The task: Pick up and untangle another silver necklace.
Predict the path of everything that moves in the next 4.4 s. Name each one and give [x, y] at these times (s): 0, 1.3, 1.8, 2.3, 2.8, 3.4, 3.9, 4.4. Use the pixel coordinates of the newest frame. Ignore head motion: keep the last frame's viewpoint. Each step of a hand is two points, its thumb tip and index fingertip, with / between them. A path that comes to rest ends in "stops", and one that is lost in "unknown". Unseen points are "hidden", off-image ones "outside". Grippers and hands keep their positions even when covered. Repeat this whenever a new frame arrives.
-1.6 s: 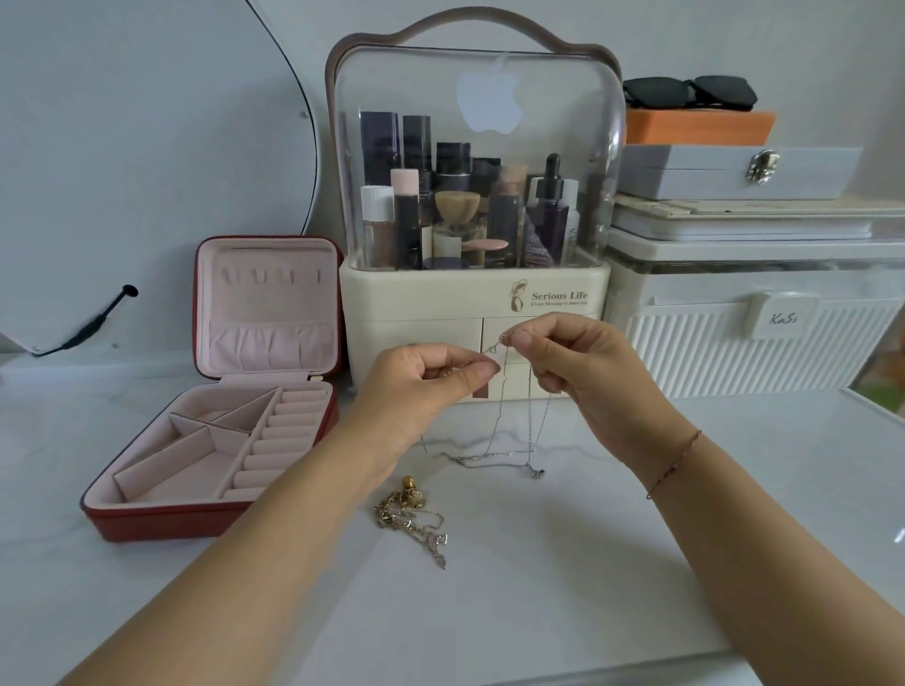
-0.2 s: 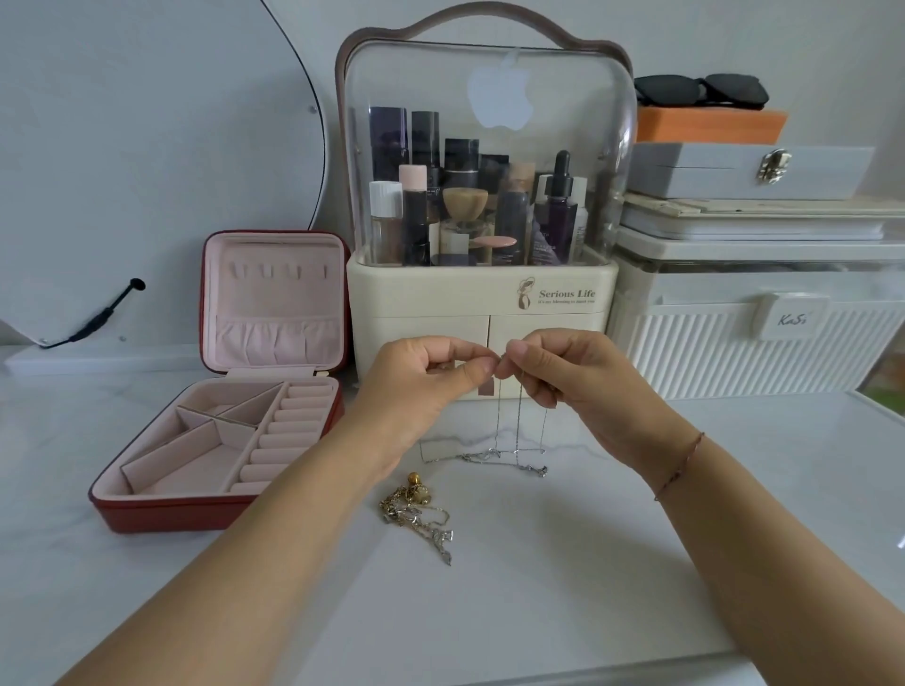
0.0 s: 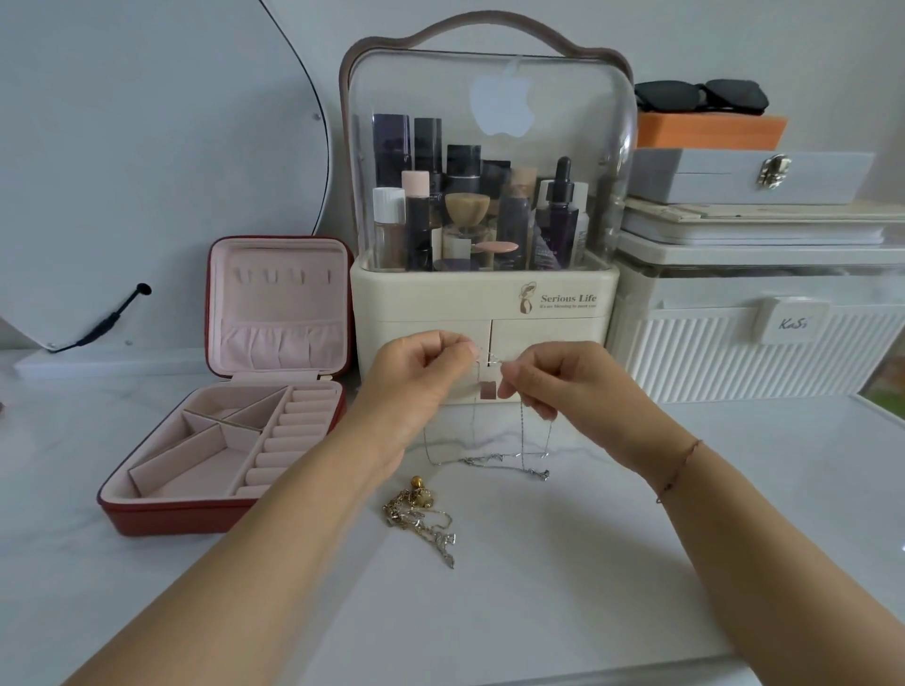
thin silver necklace with pendants: [502, 437] [542, 363] [533, 341] [558, 376] [549, 370] [540, 426] [531, 421] [519, 426]
left hand: [474, 349]/[483, 360] [603, 144]/[625, 167] [545, 94]/[568, 130] [448, 229]/[474, 226] [554, 394]/[532, 343] [572, 365]/[570, 352] [546, 344]/[547, 355] [528, 323]/[539, 349]
right hand: [502, 364]/[502, 397] [580, 237]/[581, 240] [534, 340]/[530, 346] [608, 346]/[592, 354] [602, 241]/[581, 243] [572, 273]/[555, 275] [592, 289]/[572, 294] [550, 360]/[545, 361]

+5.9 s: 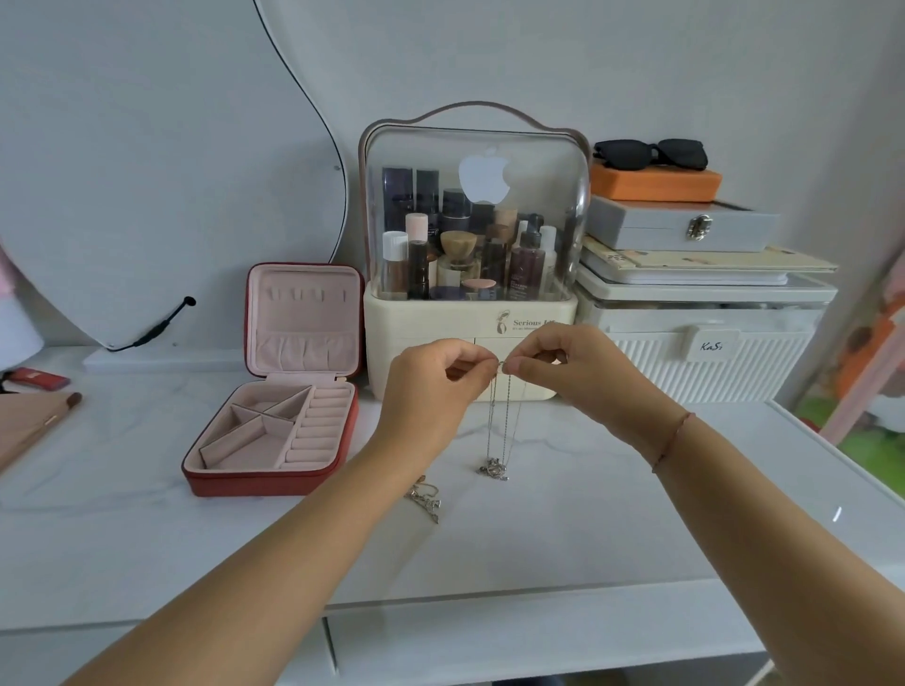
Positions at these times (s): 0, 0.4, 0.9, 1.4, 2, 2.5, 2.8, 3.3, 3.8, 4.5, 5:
thin silver necklace with pendants: [496, 429] [499, 433] [495, 439] [493, 445] [498, 448] [492, 438] [508, 433] [505, 428] [501, 433] [497, 435] [486, 427]
left hand: [490, 359]/[496, 356] [498, 375]/[503, 385] [492, 384]/[500, 394] [498, 387]/[501, 393] [499, 397]/[508, 409] [485, 391]/[484, 397] [461, 382]/[464, 389] [457, 403]/[454, 412] [527, 375]/[519, 362] [515, 373]/[518, 375] [488, 354]/[498, 373]
right hand: [503, 360]/[506, 370] [503, 361]/[506, 369] [508, 379]/[513, 379] [507, 390]/[505, 392] [509, 398]/[515, 405] [520, 388]/[521, 395] [543, 371]/[541, 383] [549, 349]/[552, 357] [530, 346]/[528, 353] [544, 348]/[549, 355] [540, 369]/[548, 379]

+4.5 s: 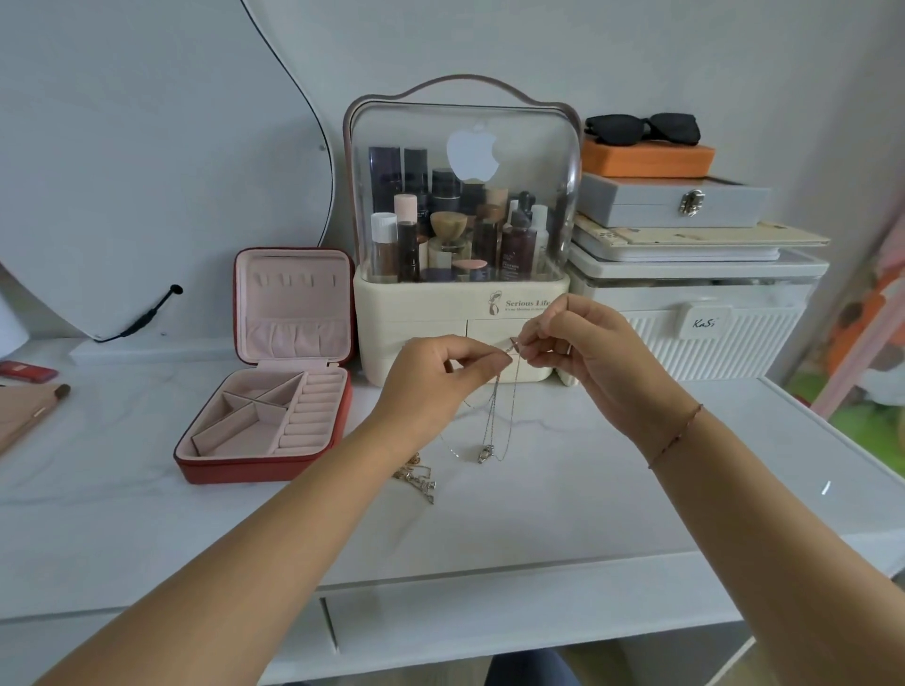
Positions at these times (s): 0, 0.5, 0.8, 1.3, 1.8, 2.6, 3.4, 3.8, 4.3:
thin silver necklace with pendants: [491, 414] [479, 408] [472, 402] [473, 410] [475, 412] [472, 416] [502, 412] [499, 401] [498, 409]
left hand: [507, 353]/[510, 354] [480, 335]/[490, 352] [485, 314]/[492, 336] [491, 308]/[505, 323] [488, 323]/[487, 329] [496, 329]/[493, 339] [489, 371]/[484, 368] [487, 341]/[494, 335] [511, 326]/[519, 329]
right hand: [536, 327]/[541, 334] [533, 348]/[541, 357] [518, 362]/[526, 370] [518, 356]/[501, 366] [520, 356]/[508, 362] [500, 361]/[497, 373] [520, 320]/[520, 329] [506, 306]/[507, 316] [494, 305]/[493, 316]

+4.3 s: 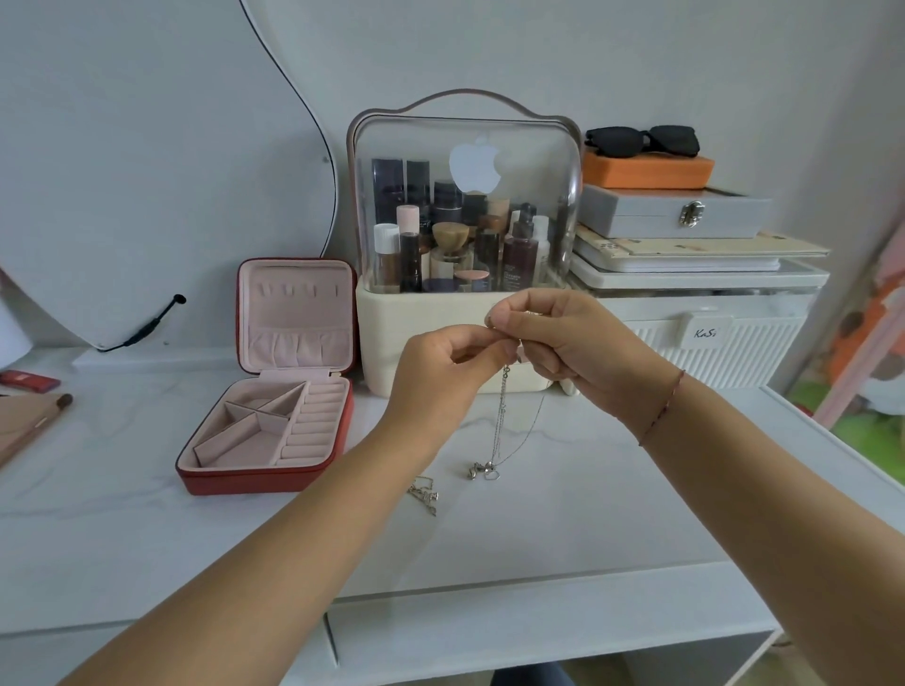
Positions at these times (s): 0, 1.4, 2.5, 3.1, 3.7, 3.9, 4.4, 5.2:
thin silver necklace with pendants: [501, 420] [491, 427] [484, 417] [509, 347] [503, 359] [492, 365] [457, 355] [497, 422]
left hand: [513, 338]/[521, 341] [489, 357]/[490, 354] [430, 291]/[437, 299] [494, 230]/[527, 204] [500, 231]/[536, 212] [496, 225]/[532, 212] [490, 220]/[523, 200] [495, 397]/[485, 367]
right hand: [497, 316]/[496, 327] [495, 341]/[496, 351] [585, 362]/[590, 375] [537, 382]/[541, 412] [497, 390]/[493, 395] [485, 416]/[483, 418] [457, 411]/[450, 395] [502, 382]/[493, 383]

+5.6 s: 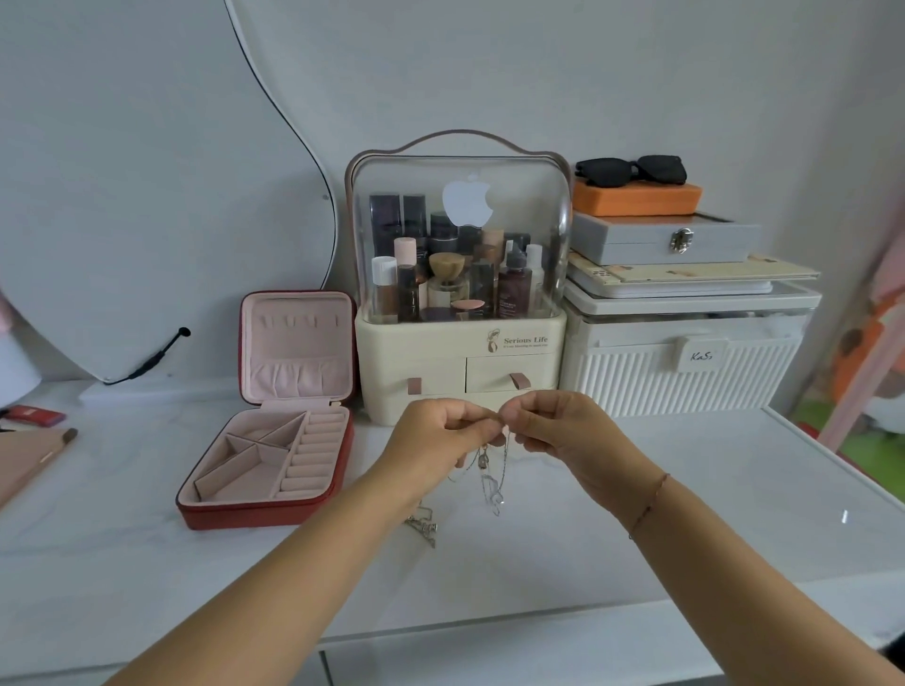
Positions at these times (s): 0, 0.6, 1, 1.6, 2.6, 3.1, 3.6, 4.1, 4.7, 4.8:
thin silver necklace with pendants: [489, 461] [483, 459] [481, 443] [485, 447] [474, 452] [455, 447] [473, 439] [479, 446] [473, 423] [475, 428]
left hand: [501, 420]/[507, 418] [486, 440]/[481, 430] [469, 409]/[468, 391] [470, 401]/[479, 393] [477, 424]/[479, 426] [443, 405]/[453, 416] [469, 386]/[478, 400] [488, 377]/[517, 370] [469, 380]/[496, 371] [483, 378]/[510, 370]
right hand: [501, 411]/[498, 419] [527, 390]/[523, 405] [526, 447]/[528, 463] [485, 418]/[483, 422] [537, 376]/[532, 383] [539, 400]/[544, 411] [530, 458]/[526, 445] [489, 406]/[480, 420] [530, 416]/[525, 413] [515, 422]/[510, 413]

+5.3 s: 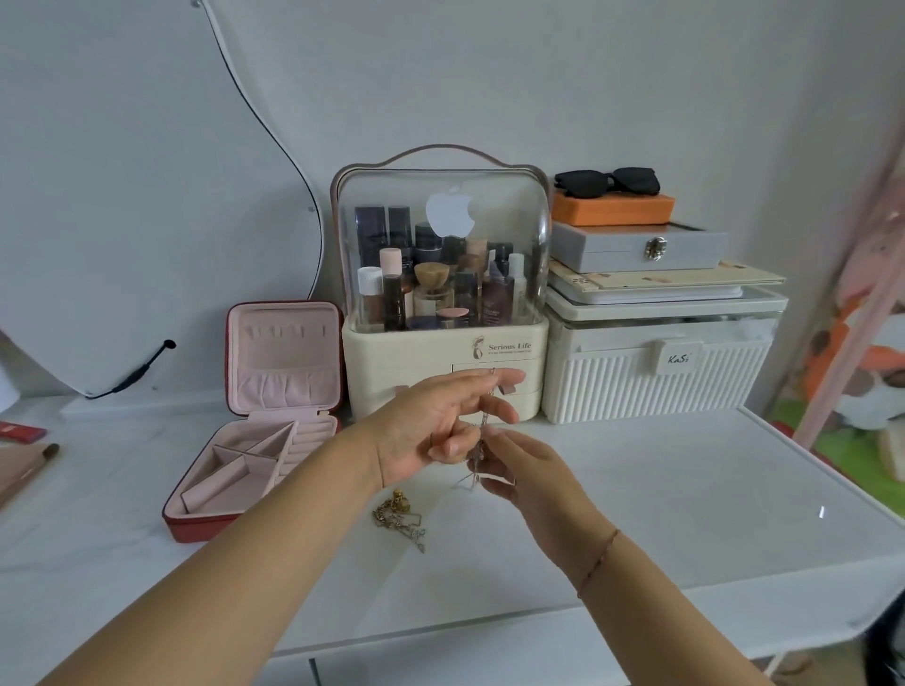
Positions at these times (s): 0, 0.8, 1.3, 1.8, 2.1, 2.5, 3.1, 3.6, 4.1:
thin silver necklace with pendants: [478, 450] [488, 438] [495, 480] [520, 480] [522, 493] [535, 498] [522, 494] [504, 467] [509, 463]
left hand: [495, 375]/[523, 382] [437, 414]/[448, 411] [425, 412]/[437, 415] [422, 424]/[431, 432] [431, 444]/[439, 449] [476, 463]/[481, 460] [505, 468]/[512, 469] [497, 453]/[506, 449] [503, 452]/[501, 451]
right hand: [483, 428]/[460, 449] [532, 412]/[523, 421] [584, 412]/[583, 412] [605, 418]/[608, 426] [594, 443]/[589, 455] [603, 479]/[600, 485] [547, 496]/[546, 501] [502, 470]/[504, 474] [512, 445]/[501, 446]

